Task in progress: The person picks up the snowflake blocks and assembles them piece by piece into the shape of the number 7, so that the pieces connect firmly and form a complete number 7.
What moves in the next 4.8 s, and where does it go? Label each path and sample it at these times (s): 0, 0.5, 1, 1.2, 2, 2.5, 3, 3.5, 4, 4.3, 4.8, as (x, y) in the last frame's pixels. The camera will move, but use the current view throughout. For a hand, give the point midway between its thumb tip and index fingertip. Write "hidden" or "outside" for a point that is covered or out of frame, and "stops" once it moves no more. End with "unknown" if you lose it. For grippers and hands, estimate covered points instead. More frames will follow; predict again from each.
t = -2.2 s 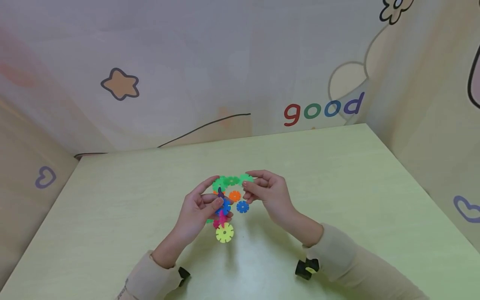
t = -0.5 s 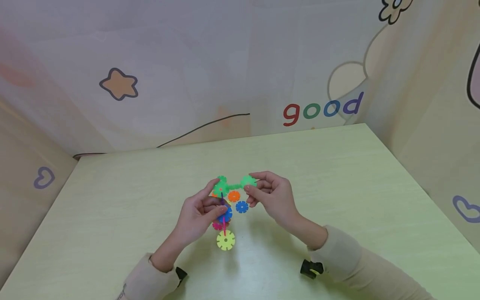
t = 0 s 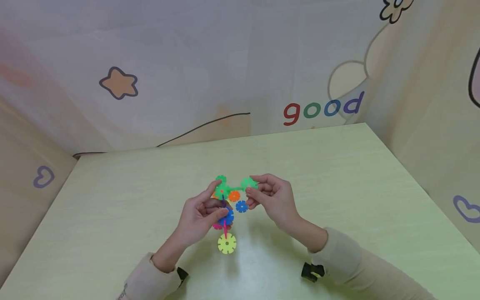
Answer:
multicolored snowflake block assembly: (225, 213) (227, 212) (227, 210) (229, 209) (227, 211) (217, 204) (208, 201) (196, 196) (195, 195) (194, 196) (197, 201)
light green snowflake block: (250, 185) (250, 184) (251, 181) (252, 182) (247, 184) (239, 180) (231, 179) (220, 175) (216, 173) (216, 173) (218, 178)
left hand: (229, 191) (229, 191) (230, 190) (231, 189) (230, 190) (222, 184) (212, 182) (203, 178) (200, 176) (200, 177) (202, 181)
right hand: (250, 182) (249, 182) (250, 180) (253, 180) (248, 182) (251, 180) (250, 185) (245, 192) (242, 201) (242, 203) (247, 199)

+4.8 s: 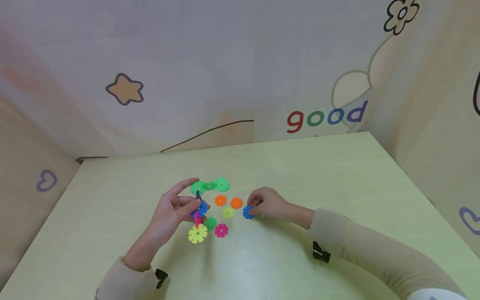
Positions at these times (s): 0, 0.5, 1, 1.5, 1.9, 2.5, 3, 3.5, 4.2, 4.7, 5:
multicolored snowflake block assembly: (200, 208) (205, 212) (207, 215) (209, 217) (211, 219) (210, 227) (211, 232) (211, 231) (202, 228) (199, 227) (198, 227)
light green snowflake block: (222, 184) (227, 189) (230, 194) (233, 197) (234, 199) (231, 204) (232, 208) (230, 207) (221, 204) stops
blue snowflake block: (248, 212) (251, 206) (252, 198) (251, 196) (249, 198) (245, 204) (247, 208) (244, 209) (234, 204) (231, 203) (230, 203)
left hand: (206, 188) (210, 191) (213, 194) (216, 196) (218, 198) (233, 201) (235, 206) (234, 205) (224, 202) (222, 201) unknown
right hand: (250, 206) (253, 202) (254, 196) (254, 195) (252, 196) (246, 201) (247, 206) (245, 207) (250, 192) (243, 189) (239, 193)

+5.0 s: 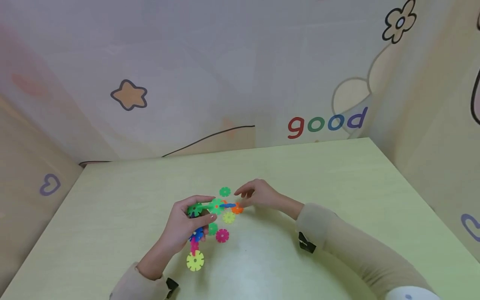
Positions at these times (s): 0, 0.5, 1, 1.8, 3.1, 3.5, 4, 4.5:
orange snowflake block: (238, 208) (237, 208) (239, 208) (247, 207) (249, 202) (246, 202) (244, 203) (239, 201)
right hand: (239, 197) (239, 203) (241, 204) (246, 200) (251, 197) (247, 196) (245, 196) (247, 189)

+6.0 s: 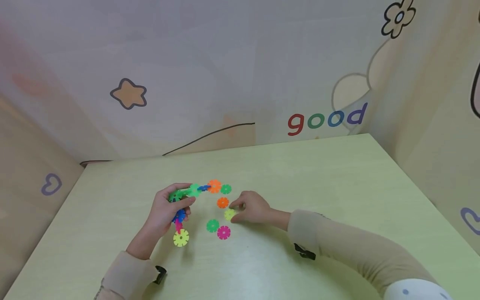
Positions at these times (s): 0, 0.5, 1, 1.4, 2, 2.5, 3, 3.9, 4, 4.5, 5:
multicolored snowflake block assembly: (181, 212) (182, 213) (184, 215) (187, 216) (190, 220) (193, 222) (193, 224) (196, 225) (197, 226) (203, 232) (203, 234)
light green snowflake block: (193, 191) (196, 192) (200, 194) (203, 195) (208, 200) (212, 201) (211, 203) (215, 204) (215, 204) (214, 216) (214, 219)
blue snowflake block: (204, 188) (206, 189) (210, 192) (213, 194) (219, 198) (222, 200) (222, 202) (225, 202) (225, 202) (225, 212) (225, 216)
orange snowflake block: (215, 187) (216, 188) (221, 191) (224, 192) (229, 198) (234, 199) (233, 200) (236, 200) (236, 200) (236, 209) (236, 212)
yellow snowflake block: (230, 214) (233, 215) (242, 208) (246, 201) (248, 196) (246, 197) (244, 198) (247, 198) (248, 198) (248, 205) (247, 208)
left hand: (200, 189) (202, 190) (206, 192) (208, 194) (212, 198) (216, 199) (216, 202) (218, 202) (219, 202) (229, 210) (233, 212)
right hand: (233, 210) (238, 210) (244, 204) (248, 198) (250, 194) (249, 196) (248, 198) (251, 199) (252, 199) (252, 203) (251, 206)

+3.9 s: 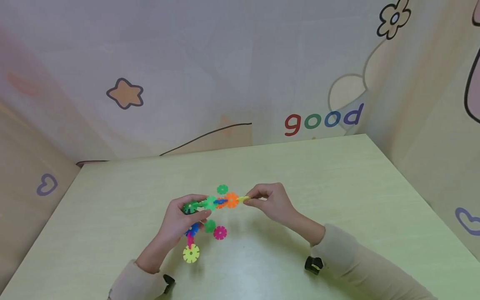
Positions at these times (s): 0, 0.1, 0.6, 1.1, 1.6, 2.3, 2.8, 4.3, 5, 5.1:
multicolored snowflake block assembly: (192, 225) (193, 226) (199, 232) (199, 234) (197, 236) (195, 238) (192, 235) (188, 234) stops
light green snowflake block: (211, 203) (211, 204) (209, 216) (210, 219) (207, 220) (207, 220) (203, 218) stops
blue snowflake block: (221, 202) (221, 202) (221, 212) (221, 216) (219, 218) (219, 218) (214, 216) stops
orange snowflake block: (232, 200) (232, 200) (231, 209) (232, 212) (230, 214) (229, 216) (225, 213) stops
yellow snowflake block: (243, 197) (244, 198) (243, 205) (243, 208) (241, 209) (239, 211) (235, 207) stops
left hand: (214, 202) (215, 202) (224, 210) (228, 212) (227, 212) (227, 213) (223, 210) stops
right hand: (247, 199) (247, 199) (248, 203) (247, 206) (245, 207) (243, 210) (242, 195) (226, 186) (232, 183) (233, 183)

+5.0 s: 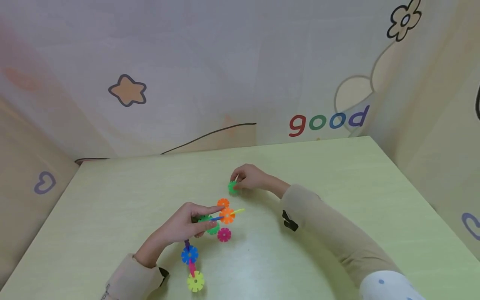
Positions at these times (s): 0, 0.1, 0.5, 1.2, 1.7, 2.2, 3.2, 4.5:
multicolored snowflake block assembly: (193, 237) (194, 237) (195, 236) (196, 234) (198, 232) (199, 232) (195, 230) (172, 225)
light green snowflake block: (205, 219) (206, 219) (206, 218) (205, 216) (206, 214) (208, 215) (202, 213) (177, 207)
blue snowflake block: (217, 218) (217, 218) (217, 217) (217, 214) (218, 213) (219, 212) (213, 209) (188, 204)
orange snowflake block: (227, 216) (228, 216) (228, 214) (229, 211) (229, 209) (230, 208) (222, 205) (197, 199)
yellow snowflake block: (238, 211) (238, 211) (238, 209) (238, 206) (238, 203) (240, 202) (232, 200) (206, 192)
green snowflake block: (233, 187) (234, 187) (238, 188) (248, 190) (251, 194) (249, 197) (241, 195) (215, 188)
left hand: (225, 212) (226, 212) (226, 212) (227, 207) (227, 206) (228, 206) (222, 204) (198, 198)
right hand: (236, 184) (237, 184) (239, 184) (248, 185) (252, 190) (249, 192) (248, 189) (231, 225)

